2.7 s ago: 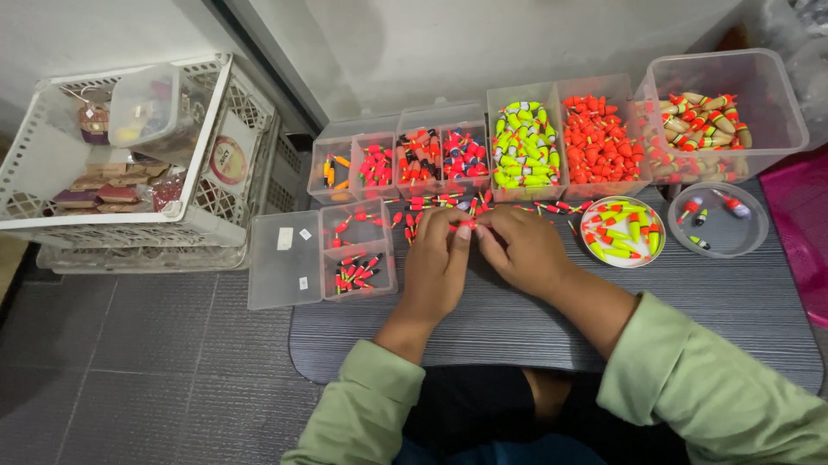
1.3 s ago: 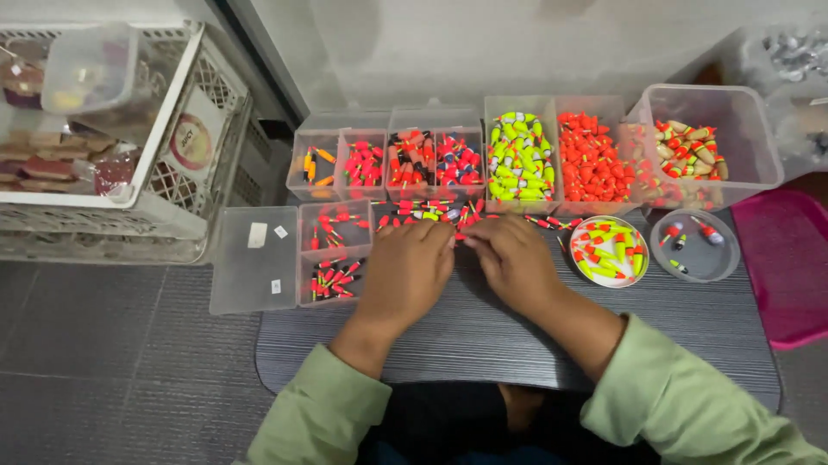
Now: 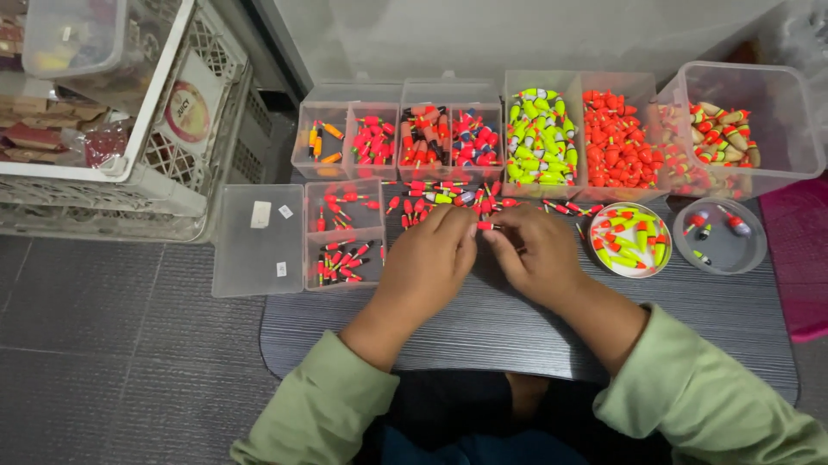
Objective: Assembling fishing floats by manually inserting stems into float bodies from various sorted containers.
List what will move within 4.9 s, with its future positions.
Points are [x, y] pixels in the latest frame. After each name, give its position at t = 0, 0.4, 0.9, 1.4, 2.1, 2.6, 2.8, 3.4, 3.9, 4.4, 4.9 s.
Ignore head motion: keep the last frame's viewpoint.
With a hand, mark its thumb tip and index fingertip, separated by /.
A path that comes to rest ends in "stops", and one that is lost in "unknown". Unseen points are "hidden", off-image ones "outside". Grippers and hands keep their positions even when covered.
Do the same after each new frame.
small red fishing float: [485, 226] [485, 227] [488, 226] [373, 204] hidden hidden hidden hidden hidden hidden hidden
left hand: [468, 233]/[475, 222] [471, 233]/[476, 224] [473, 235]/[478, 224] [358, 213]/[363, 199] [341, 253]/[336, 205] [490, 236]/[488, 231] [491, 221]/[490, 236] [484, 219]/[483, 230] [494, 223]/[493, 216] [491, 222]/[480, 196] [490, 223]/[486, 215]

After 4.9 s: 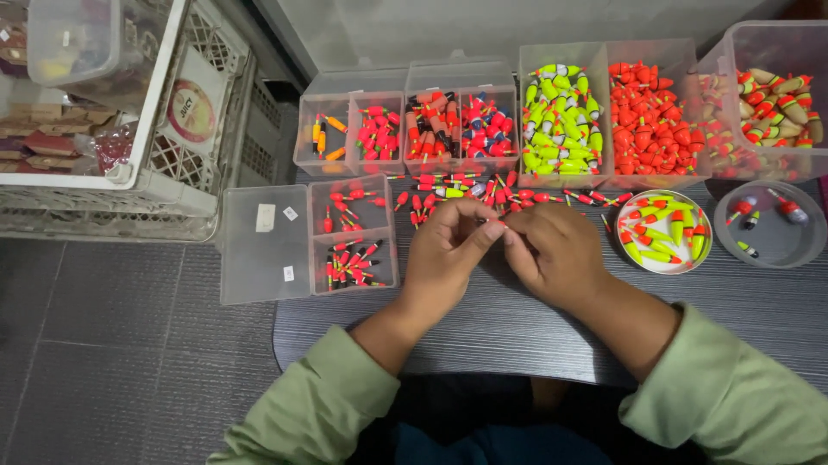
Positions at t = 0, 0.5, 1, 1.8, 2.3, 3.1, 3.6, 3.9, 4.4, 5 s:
small red fishing float: [499, 225] [497, 224] [500, 223] [352, 242] hidden hidden hidden hidden hidden hidden
left hand: [501, 225]/[496, 215] [500, 227]/[500, 213] [501, 227]/[503, 214] [372, 233]/[370, 220] [326, 219]/[319, 225] [544, 249]/[542, 240] [540, 244]/[539, 251] [537, 246]/[538, 250] stops
right hand: [507, 233]/[506, 222] [507, 231]/[503, 222] [506, 230]/[504, 221] [492, 238]/[490, 227] [441, 274]/[447, 251] [575, 237]/[577, 228] [563, 249]/[563, 239] stops

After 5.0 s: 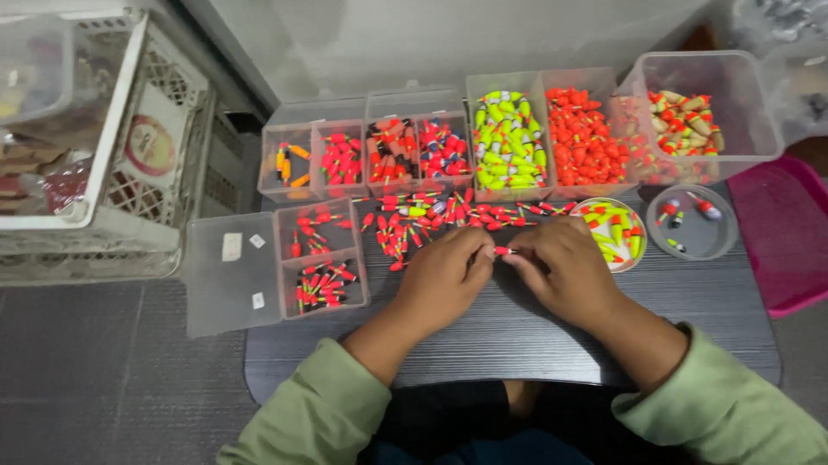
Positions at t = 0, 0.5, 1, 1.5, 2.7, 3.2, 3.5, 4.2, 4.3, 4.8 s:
lavender and orange fishing float: [439, 207] [439, 207] [439, 207] [439, 207] [439, 207] [460, 212] [475, 215] [509, 224] stops
thin pale float stem: hidden hidden hidden hidden [493, 261] [498, 268] [491, 257] [534, 230] [534, 230] hidden
left hand: [485, 253]/[489, 254] [483, 249]/[489, 253] [487, 252]/[492, 250] [488, 253]/[493, 249] [297, 297]/[275, 287] [436, 215]/[434, 199] [450, 220]/[449, 203] [503, 223]/[505, 211] [504, 224]/[505, 213] [506, 228]/[501, 221]
right hand: [510, 257]/[512, 243] [509, 258]/[509, 247] [514, 256]/[513, 242] [509, 258]/[510, 239] [516, 258]/[510, 231] [510, 262]/[511, 239] [496, 256]/[504, 246] [547, 234]/[542, 222] [545, 233]/[540, 224] [537, 235]/[528, 226]

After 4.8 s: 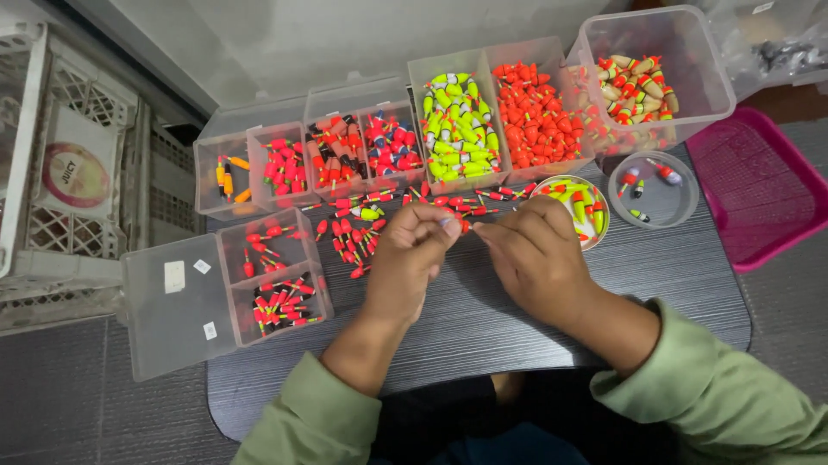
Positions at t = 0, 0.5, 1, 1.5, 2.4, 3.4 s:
lavender and orange fishing float: [457, 225] [463, 226] [466, 235] [470, 236] [461, 236] [458, 236]
left hand: [456, 225]/[451, 218] [453, 224]/[465, 241] [452, 225]/[467, 238] [462, 231]/[465, 238] [463, 245]/[466, 233] [448, 227]/[458, 229]
right hand: [484, 230]/[474, 223] [489, 232]/[484, 221] [487, 239]/[479, 236] [485, 241]/[478, 237] [481, 243]/[474, 237] [478, 244]/[471, 240]

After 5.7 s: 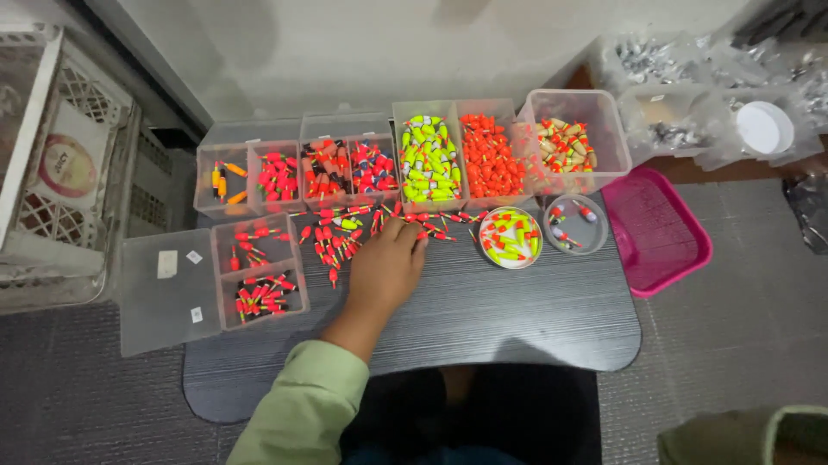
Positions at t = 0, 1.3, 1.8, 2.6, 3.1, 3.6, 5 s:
round red fishing float: hidden hidden [413, 230] [427, 241] [430, 245] [427, 241] [421, 277]
left hand: [423, 244]/[417, 232] [423, 249]/[419, 234] [410, 240]/[409, 233] [426, 245]/[428, 240] [427, 246]/[424, 243] [428, 248]/[428, 237] [405, 280]/[403, 270]
right hand: [804, 444]/[791, 453] outside [426, 243]/[426, 234] [440, 248]/[435, 245] [439, 250]/[434, 247] [438, 248]/[434, 241] [429, 284]/[423, 258]

